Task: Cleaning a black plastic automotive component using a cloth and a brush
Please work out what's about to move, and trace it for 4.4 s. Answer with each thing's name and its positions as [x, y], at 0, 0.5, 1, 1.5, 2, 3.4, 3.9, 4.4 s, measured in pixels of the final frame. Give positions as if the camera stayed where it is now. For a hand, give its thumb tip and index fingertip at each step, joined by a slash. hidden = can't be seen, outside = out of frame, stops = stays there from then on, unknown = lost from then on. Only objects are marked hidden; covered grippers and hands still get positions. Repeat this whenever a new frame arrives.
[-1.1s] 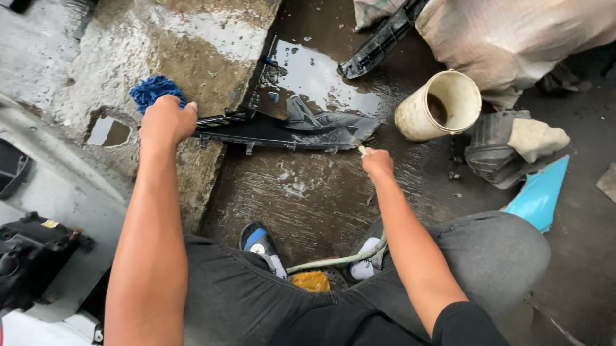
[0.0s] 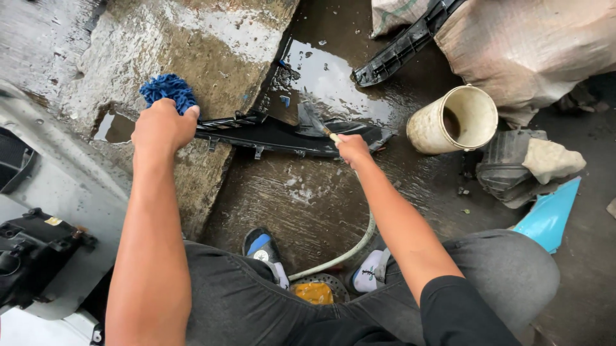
pale water hose with nozzle: [334, 137] [328, 141] [340, 142] [391, 151] [370, 164] [241, 155] [268, 143] [289, 151]
left hand: [193, 111]/[171, 108] [196, 109]/[172, 108] [201, 108]/[179, 112] [198, 110]/[177, 114] [192, 109]/[174, 121] [176, 111]/[162, 120] [172, 111]/[160, 120] [172, 109]/[155, 117]
right hand: [338, 145]/[339, 137] [333, 147]/[335, 139] [340, 151]/[342, 143] [392, 156]/[394, 152] [376, 170]/[375, 163] [252, 166]/[247, 152] [268, 156]/[269, 143] [291, 159]/[292, 148]

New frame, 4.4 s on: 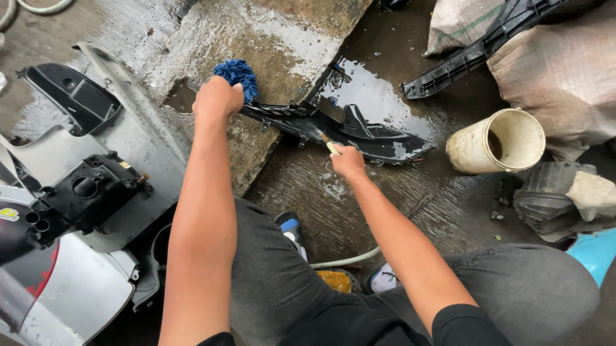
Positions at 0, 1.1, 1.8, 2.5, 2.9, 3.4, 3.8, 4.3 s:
long black plastic fairing panel: [325, 130] [321, 136] [335, 100] [330, 116] [335, 118] [329, 121] [337, 115] [337, 115]
blue chenille cleaning cloth: [237, 78] [251, 81] stops
pale water hose with nozzle: [331, 147] [388, 157] [406, 154] [395, 153] [386, 157] [385, 153] [378, 162] [374, 163]
left hand: [240, 88]/[222, 93] [344, 155]/[345, 152] [373, 121]/[374, 118] [369, 107]/[363, 101] [374, 120]/[364, 102] [355, 130]/[347, 119] [368, 140]/[360, 151] [358, 138]/[361, 144]
right hand: [332, 154]/[334, 145] [388, 169]/[390, 161] [404, 168]/[409, 157] [394, 167]/[397, 156] [390, 170]/[391, 160] [387, 166]/[389, 156] [380, 171]/[383, 161] [379, 175]/[377, 168]

